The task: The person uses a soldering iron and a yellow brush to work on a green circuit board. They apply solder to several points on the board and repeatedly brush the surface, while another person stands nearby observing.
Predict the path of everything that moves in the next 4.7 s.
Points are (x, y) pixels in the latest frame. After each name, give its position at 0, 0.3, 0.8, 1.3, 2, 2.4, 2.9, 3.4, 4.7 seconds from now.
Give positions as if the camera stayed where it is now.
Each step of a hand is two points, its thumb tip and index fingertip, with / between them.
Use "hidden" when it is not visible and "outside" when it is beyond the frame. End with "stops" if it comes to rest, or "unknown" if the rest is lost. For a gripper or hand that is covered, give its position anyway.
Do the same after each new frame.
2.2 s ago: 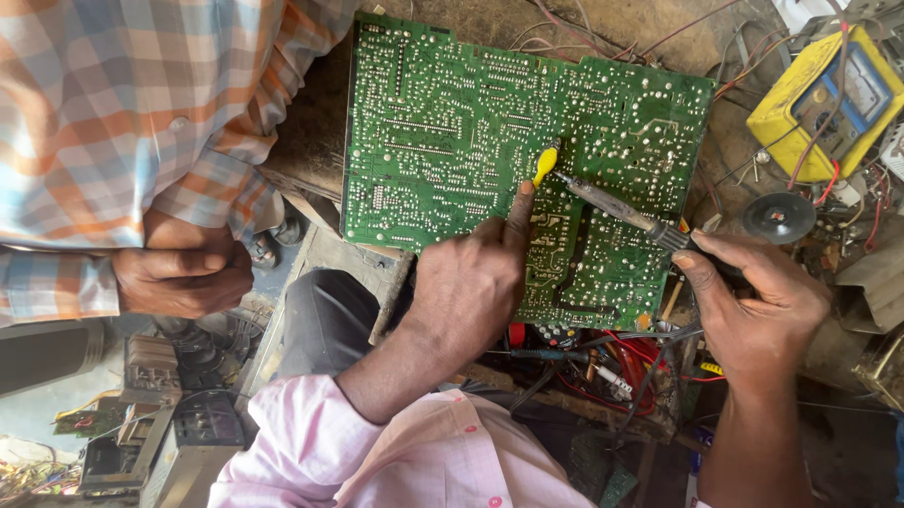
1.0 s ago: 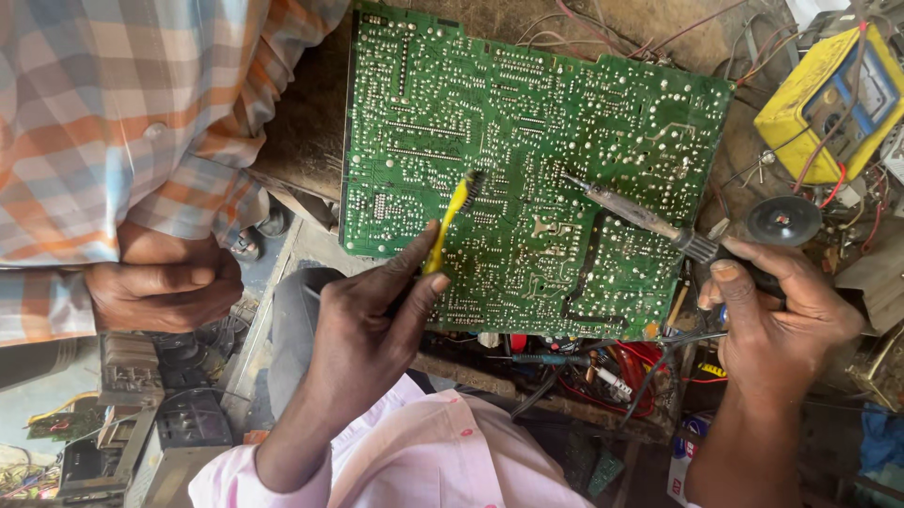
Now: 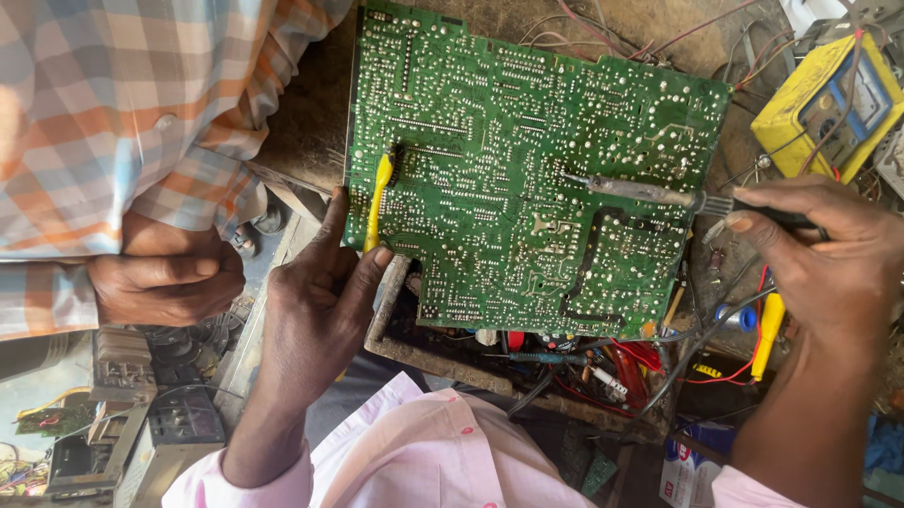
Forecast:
soldering iron: (698, 202) (704, 181) (702, 195) (699, 223) (814, 241) (704, 233) (692, 227) (692, 218) (684, 236)
yellow brush: (376, 202) (381, 202) (384, 211) (563, 190) (563, 188) (434, 198) (367, 203) stops
left hand: (384, 255)/(340, 192) (388, 255)/(341, 188) (398, 263)/(349, 197) (519, 263)/(543, 197) (538, 287)/(527, 310) (438, 264)/(421, 203) (378, 263)/(336, 201) stops
right hand: (730, 215)/(748, 194) (737, 185)/(751, 160) (740, 208)/(757, 180) (731, 239)/(747, 214) (845, 287)/(858, 277) (741, 253)/(752, 239) (724, 245)/(735, 233) (724, 235)/(734, 221) (709, 255)/(733, 230)

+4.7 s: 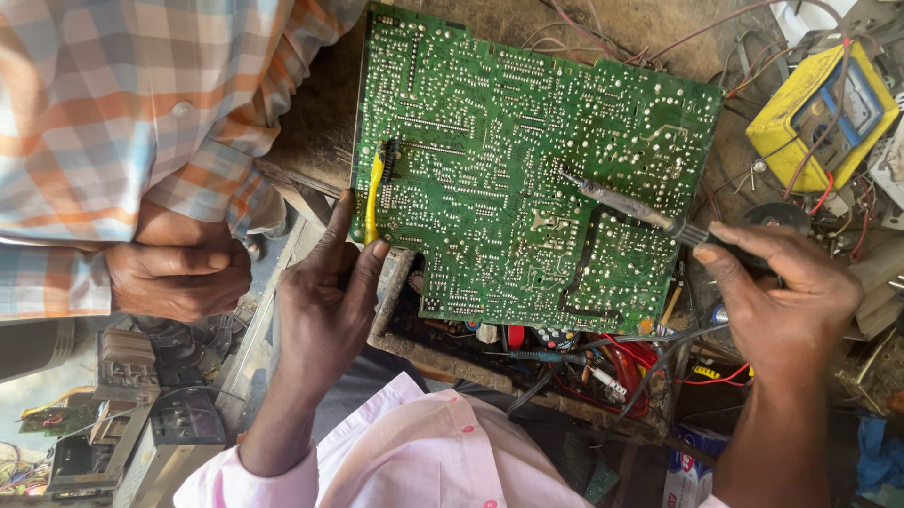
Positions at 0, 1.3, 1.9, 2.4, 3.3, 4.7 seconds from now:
soldering iron: (678, 229) (780, 257) (709, 251) (677, 237) (677, 227) (694, 203)
yellow brush: (373, 196) (584, 291) (556, 281) (363, 211) stops
left hand: (380, 252)/(344, 196) (520, 266)/(540, 193) (531, 330)/(547, 285) (376, 268)/(340, 212) stops
right hand: (702, 247)/(725, 222) (809, 291)/(820, 274) (744, 283)/(760, 261) (709, 259)/(717, 248) (708, 248)/(719, 235) (725, 217)/(742, 184)

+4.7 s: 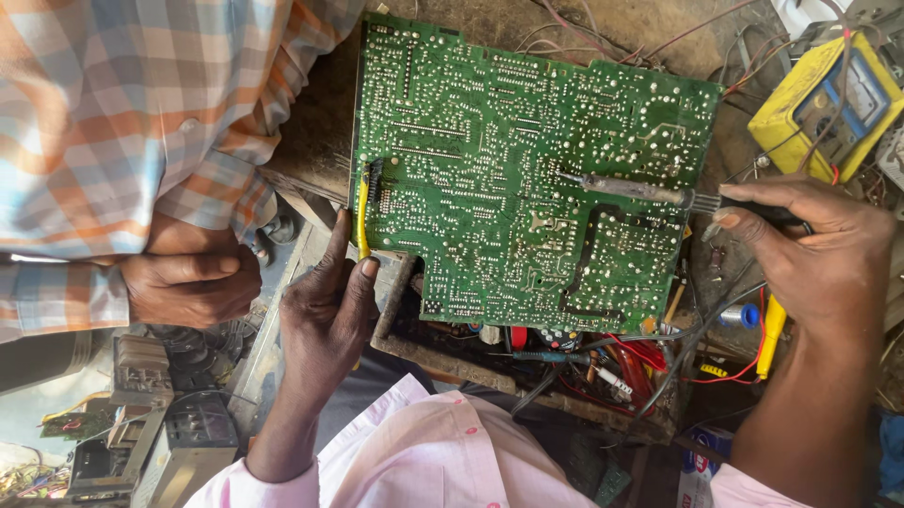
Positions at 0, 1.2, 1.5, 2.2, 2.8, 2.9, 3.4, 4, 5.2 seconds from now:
soldering iron: (689, 200) (794, 255) (769, 256) (683, 228) (677, 225) (678, 222) (684, 208) (670, 231) (664, 248)
yellow brush: (362, 216) (586, 291) (561, 189) (366, 308) (365, 275) (369, 277) (355, 286) (346, 278) (550, 181)
left hand: (372, 267)/(345, 216) (522, 268)/(549, 216) (554, 275)/(551, 268) (382, 331)/(365, 301) (385, 296)/(367, 279) (388, 297)/(370, 279) (388, 306)/(371, 282) (365, 304)/(355, 273) (519, 256)/(527, 184)
right hand: (721, 213)/(736, 181) (824, 284)/(848, 273) (797, 297)/(815, 284) (715, 250)/(725, 235) (707, 244)/(716, 229) (704, 238)/(714, 223) (710, 223)/(729, 194) (693, 248)/(714, 232) (686, 271)/(708, 249)

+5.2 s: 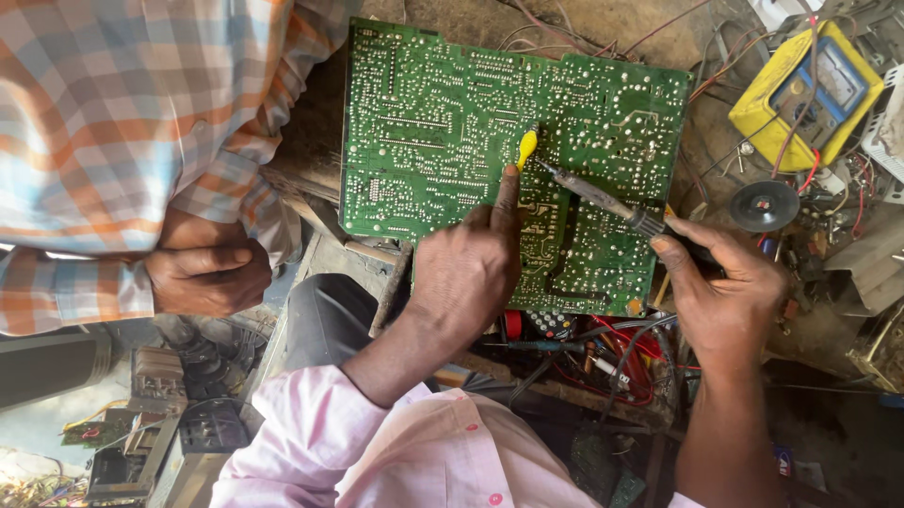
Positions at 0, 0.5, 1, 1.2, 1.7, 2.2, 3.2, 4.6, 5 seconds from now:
soldering iron: (637, 219) (813, 227) (701, 210) (681, 204) (657, 195) (652, 201) (656, 164) (646, 198) (682, 205)
yellow brush: (523, 158) (553, 192) (545, 282) (460, 289) (360, 294) (362, 294) (365, 292) (522, 159) (532, 185)
left hand: (498, 232)/(501, 161) (501, 260)/(505, 228) (530, 324)/(546, 279) (448, 327)/(449, 280) (383, 313)/(361, 292) (394, 307)/(365, 281) (402, 305)/(366, 277) (499, 226)/(507, 166) (495, 265)/(498, 246)
right hand: (659, 239)/(678, 217) (818, 274)/(846, 259) (729, 249)/(745, 230) (709, 229)/(718, 214) (687, 212)/(694, 198) (681, 216)/(688, 202) (686, 171)/(695, 145) (673, 212)/(690, 190) (729, 225)/(743, 208)

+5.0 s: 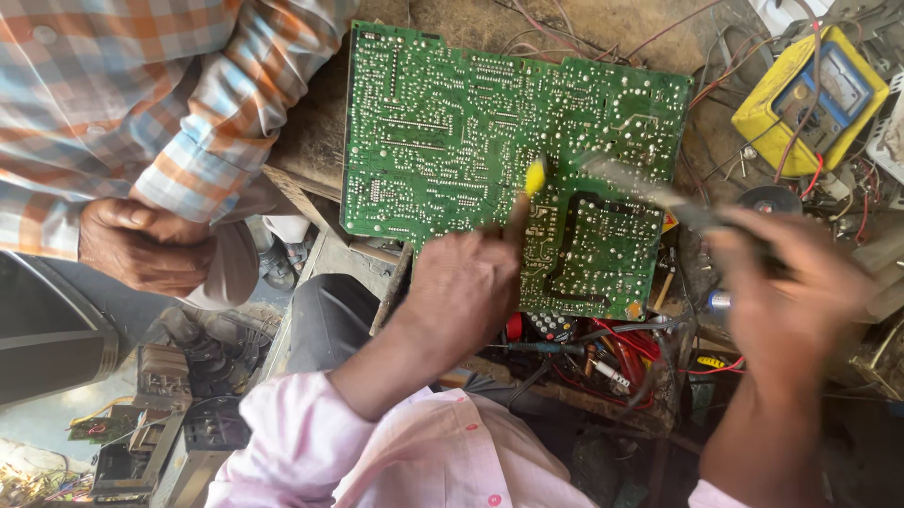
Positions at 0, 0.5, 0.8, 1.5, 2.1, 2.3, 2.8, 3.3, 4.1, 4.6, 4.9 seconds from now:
soldering iron: (681, 209) (730, 213) (830, 300) (876, 429) outside outside (823, 458) (808, 447) stops
yellow brush: (530, 188) (530, 224) (404, 313) (421, 399) (791, 350) (794, 338) (702, 340) (662, 342) stops
blue spool of solder wire: (720, 301) (720, 301) (720, 301) (720, 301) (727, 310) (723, 317) (708, 339) (681, 337) stops
left hand: (491, 268)/(495, 248) (509, 288)/(507, 288) (383, 358)/(389, 305) (399, 426)/(418, 389) (697, 353)/(750, 300) (718, 341)/(759, 310) (749, 371)/(735, 361) (711, 368)/(689, 362) (710, 370)/(706, 346) stops
right hand: (729, 230)/(743, 212) (765, 251)/(775, 234) (850, 329)/(856, 321) outside outside outside outside/(875, 493) (834, 492)/(853, 479) (829, 486)/(847, 474) stops

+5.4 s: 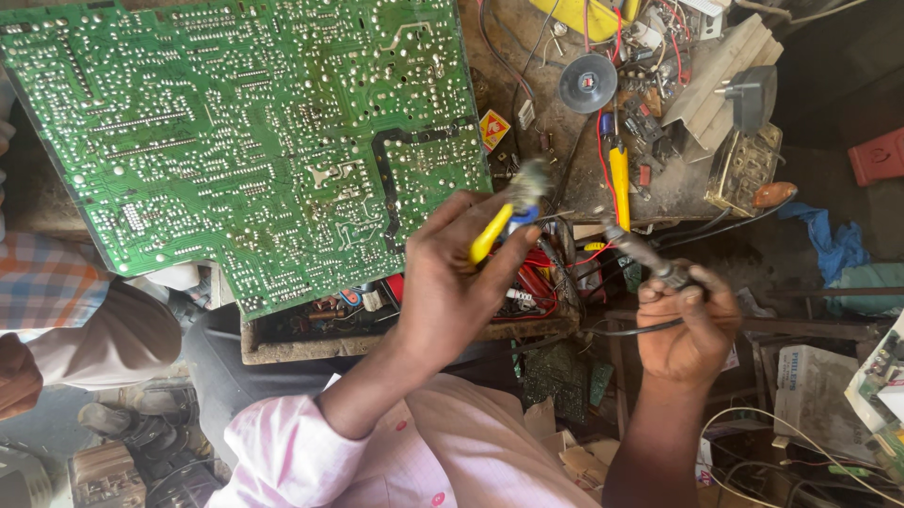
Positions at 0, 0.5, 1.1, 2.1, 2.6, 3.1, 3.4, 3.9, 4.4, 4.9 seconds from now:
soldering iron: (665, 270) (753, 270) (779, 234) (459, 106) (451, 94) (445, 96) (451, 92) (449, 94) (451, 61) (452, 30)
yellow brush: (496, 226) (649, 178) (626, 188) (202, 329) (206, 321) (207, 320) stops
blue spool of solder wire: (523, 216) hidden hidden (516, 161) stops
left hand: (530, 233)/(521, 200) (605, 228)/(603, 221) (583, 232)/(582, 174) (243, 328)/(238, 319) (248, 325)/(239, 310) stops
right hand: (690, 296)/(698, 280) (766, 298)/(765, 290) (802, 271)/(777, 260) (497, 108)/(497, 94) (484, 94)/(486, 83) (477, 95)/(478, 85) (485, 92)/(486, 84) (482, 96)/(482, 87) (486, 60)/(486, 31) (484, 14)/outside

